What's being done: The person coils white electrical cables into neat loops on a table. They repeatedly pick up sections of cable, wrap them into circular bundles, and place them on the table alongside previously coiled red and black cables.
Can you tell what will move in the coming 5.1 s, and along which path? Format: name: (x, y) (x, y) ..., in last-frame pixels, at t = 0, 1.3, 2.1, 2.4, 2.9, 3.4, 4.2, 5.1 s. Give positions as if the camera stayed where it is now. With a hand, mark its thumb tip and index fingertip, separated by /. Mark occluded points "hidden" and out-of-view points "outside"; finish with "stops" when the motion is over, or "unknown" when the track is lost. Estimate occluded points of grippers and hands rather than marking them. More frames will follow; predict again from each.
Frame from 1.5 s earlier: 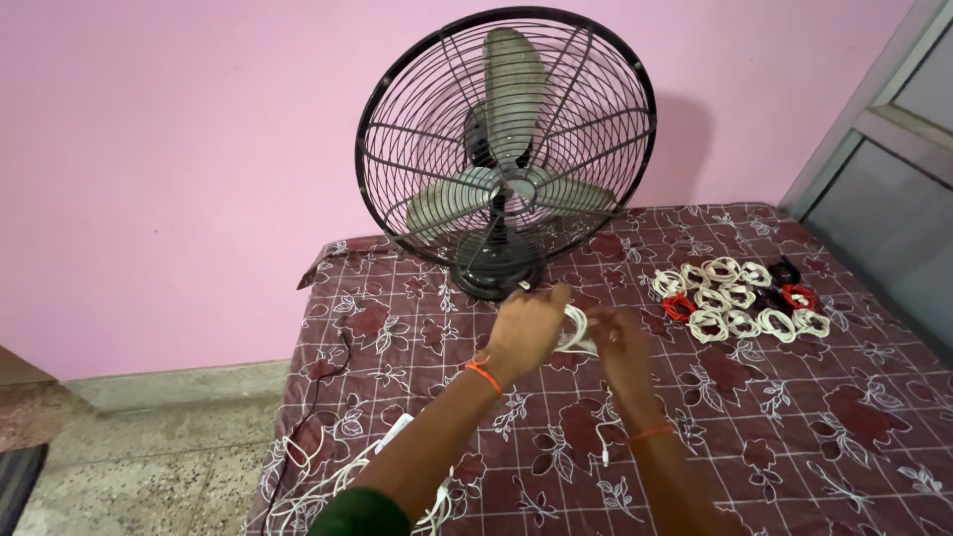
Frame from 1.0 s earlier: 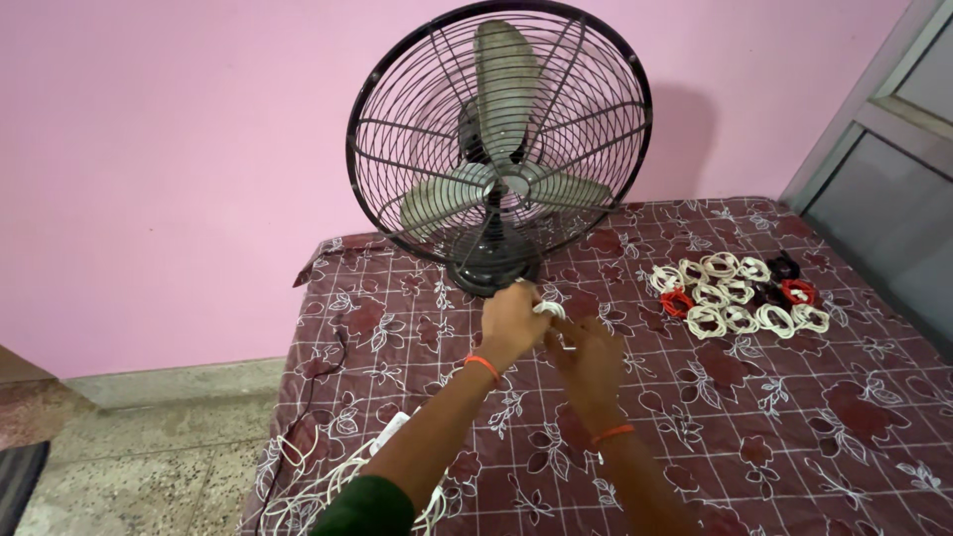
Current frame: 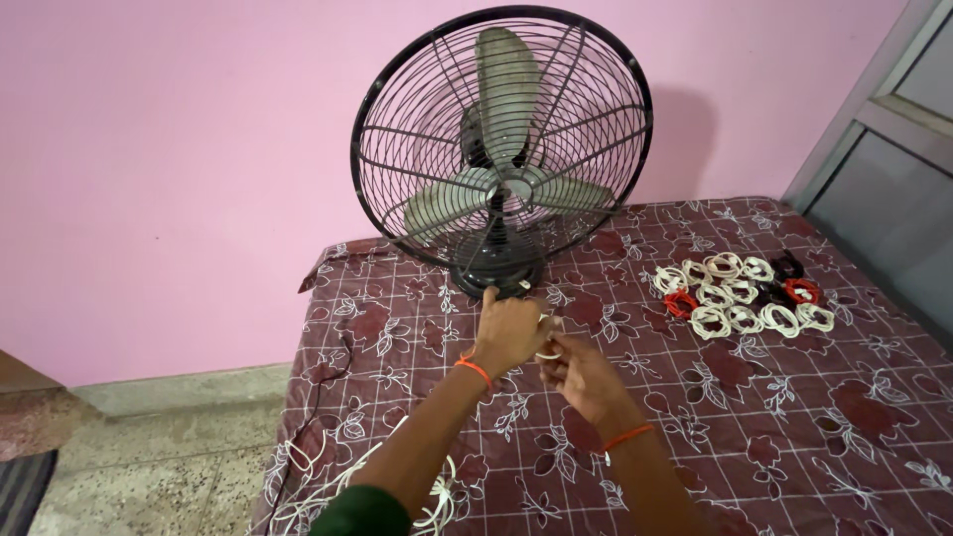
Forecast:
white cable with plugs: (548, 342) (536, 379) (544, 363) (532, 354) (525, 326) (519, 336) stops
left hand: (556, 321)/(539, 322) (540, 346)/(538, 366) (540, 358)/(547, 339) (524, 347)/(521, 320) (522, 323)/(517, 313) (528, 331)/(519, 334) (506, 308)/(516, 319) (502, 315)/(493, 327)
right hand: (558, 334)/(558, 347) (564, 330)/(553, 340) (552, 357)/(542, 359) (564, 348)/(561, 343) (535, 337)/(535, 323) (526, 352)/(530, 340) (544, 329)/(543, 324) (563, 325)/(554, 332)

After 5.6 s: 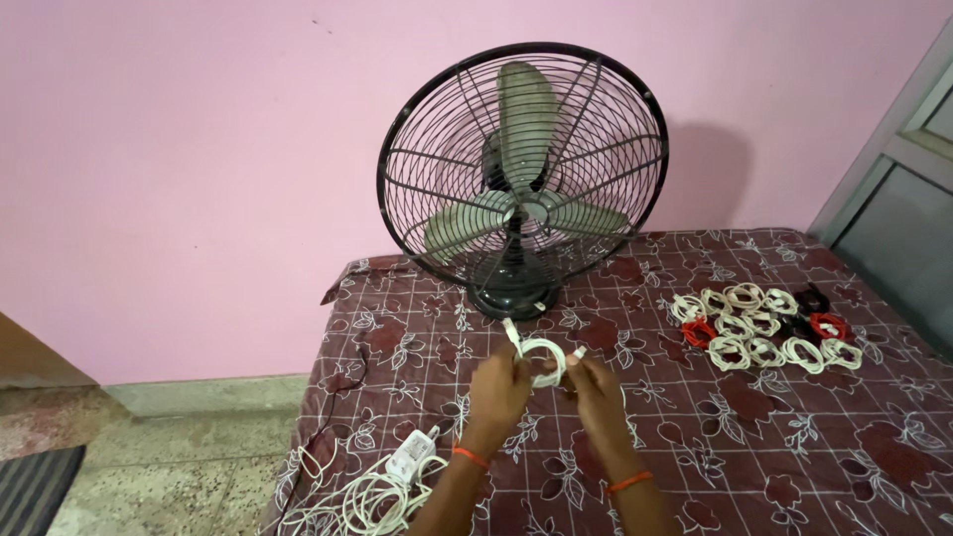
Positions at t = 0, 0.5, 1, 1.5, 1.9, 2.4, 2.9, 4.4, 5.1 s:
white cable with plugs: (541, 362) (529, 368) (553, 396) (560, 399) (545, 390) (530, 402) (540, 399) (681, 372) (800, 376)
left hand: (526, 360)/(518, 364) (517, 366)/(515, 381) (543, 391)/(539, 387) (554, 389)/(548, 392) (537, 382)/(546, 389) (516, 386)/(526, 395) (535, 399)/(540, 396) (650, 382)/(646, 399) (747, 393)/(736, 389)
right hand: (573, 356)/(560, 375) (594, 362)/(576, 370) (570, 361)/(556, 361) (583, 379)/(580, 381) (553, 394)/(556, 375) (546, 400)/(541, 384) (560, 392)/(555, 381) (677, 387)/(678, 375) (777, 394)/(773, 388)

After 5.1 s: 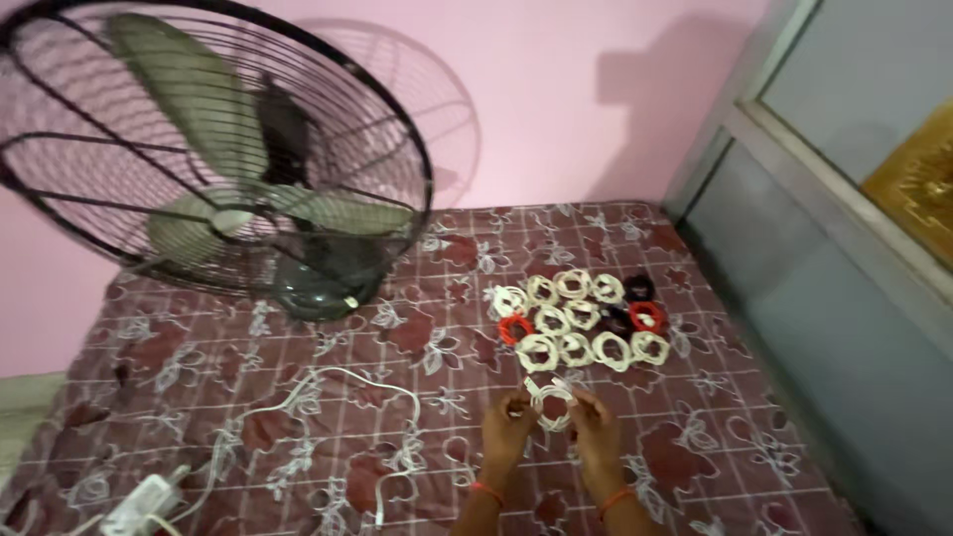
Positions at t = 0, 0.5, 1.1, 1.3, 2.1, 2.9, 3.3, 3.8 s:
white cable with plugs: (551, 406) (659, 398) (682, 387) (686, 377) (708, 365) stops
coiled white cable: (612, 351) (612, 351) (612, 351) (612, 351) (612, 351) (612, 351) (614, 355) (639, 359)
left hand: (538, 405)/(531, 399) (632, 412)/(621, 391) (663, 456)/(646, 409) (662, 450)/(649, 400) (671, 438)/(650, 381) (672, 435)/(655, 374) (667, 404)/(644, 360) (674, 399)/(663, 363)
right hand: (571, 403)/(572, 394) (657, 399)/(658, 389) (677, 415)/(680, 398) (675, 412)/(677, 396) (675, 385)/(684, 354) (667, 367)/(674, 344) (645, 346)/(650, 321) (652, 337)/(660, 311)

